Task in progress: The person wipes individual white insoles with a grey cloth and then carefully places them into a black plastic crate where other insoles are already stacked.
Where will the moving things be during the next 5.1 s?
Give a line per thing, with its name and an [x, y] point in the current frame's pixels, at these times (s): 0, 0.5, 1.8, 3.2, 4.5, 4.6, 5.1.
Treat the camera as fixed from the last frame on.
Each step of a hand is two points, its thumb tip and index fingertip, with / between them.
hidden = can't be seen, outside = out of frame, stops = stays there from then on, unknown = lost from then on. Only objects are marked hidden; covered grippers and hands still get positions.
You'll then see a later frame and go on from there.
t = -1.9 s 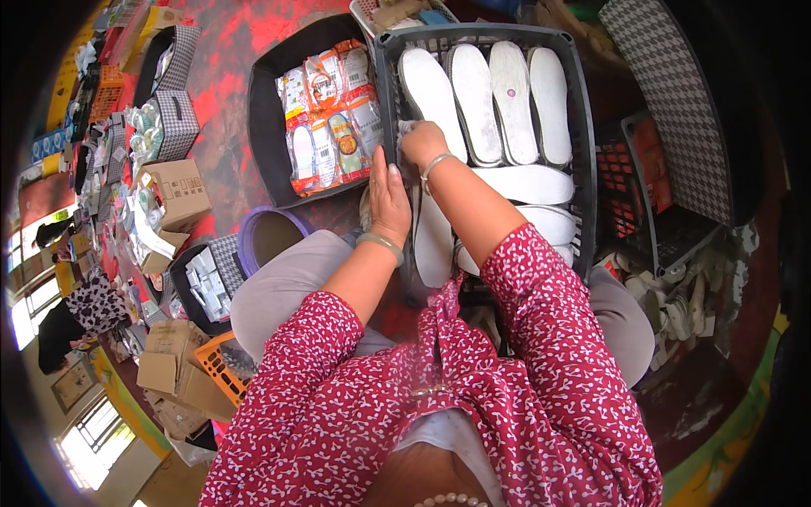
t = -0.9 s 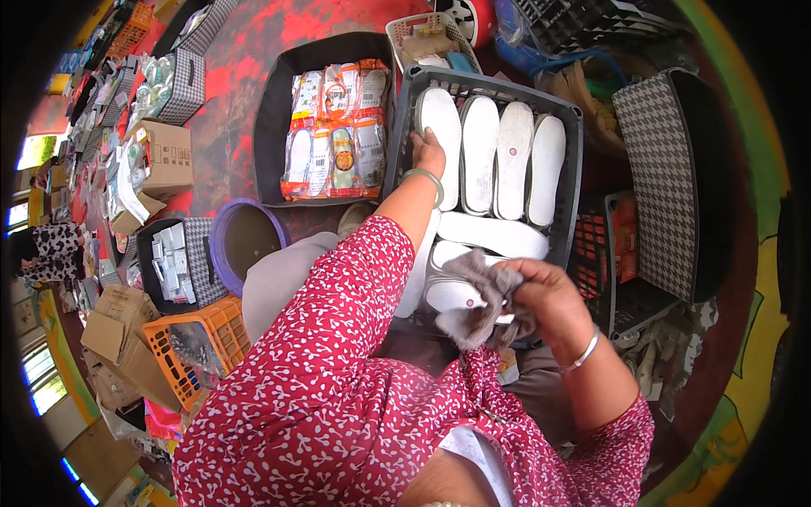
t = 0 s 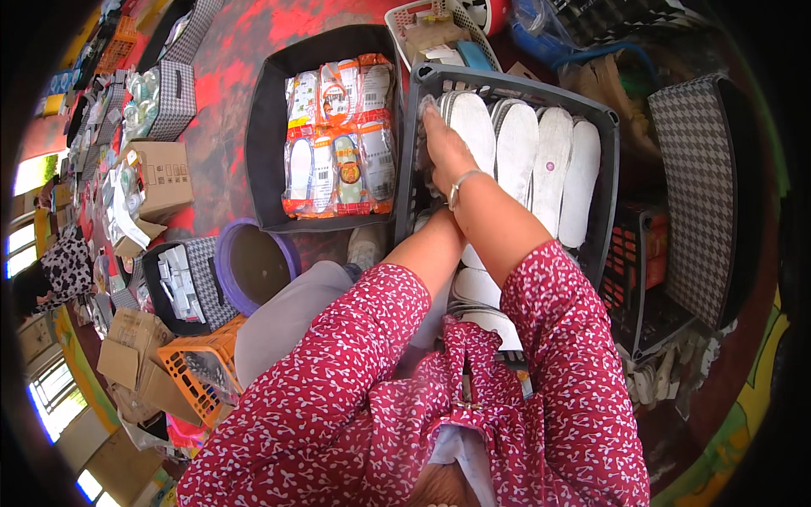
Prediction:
grey cloth: [427, 112] [425, 123] [424, 131] [590, 140] [539, 160] [509, 161] [353, 117]
stack of white insoles: [470, 137] [471, 133] [468, 139] [464, 153] [451, 141] stops
left hand: [465, 149]/[445, 151] [466, 148]/[443, 150] [467, 148]/[440, 149] [463, 151]/[432, 150] [487, 142]/[469, 126] [503, 163]/[488, 134] [354, 120]/[350, 115]
right hand: [429, 116]/[425, 116] [423, 125]/[418, 127] [427, 128]/[415, 146] [635, 127]/[606, 107] [569, 142]/[544, 133] [540, 149]/[509, 147] [420, 292]/[434, 259]

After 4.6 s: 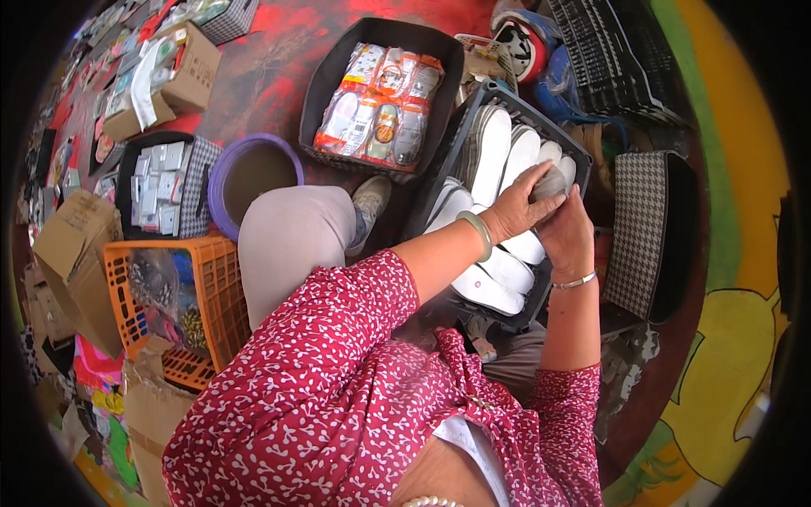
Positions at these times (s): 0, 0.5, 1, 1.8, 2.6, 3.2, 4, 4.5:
grey cloth: [549, 186] [420, 95] [475, 91] [453, 158] [465, 124] [431, 188] [417, 129] [519, 250]
left hand: [549, 185]/[538, 159] [422, 97]/[415, 91] [475, 107]/[476, 99] [447, 168]/[457, 164] [458, 133]/[468, 123] [418, 214]/[432, 206] [416, 160]/[421, 146] [509, 266]/[514, 250]
right hand: [576, 187]/[551, 176] [415, 275]/[437, 249] [462, 341]/[455, 328] [463, 316]/[459, 312] unknown

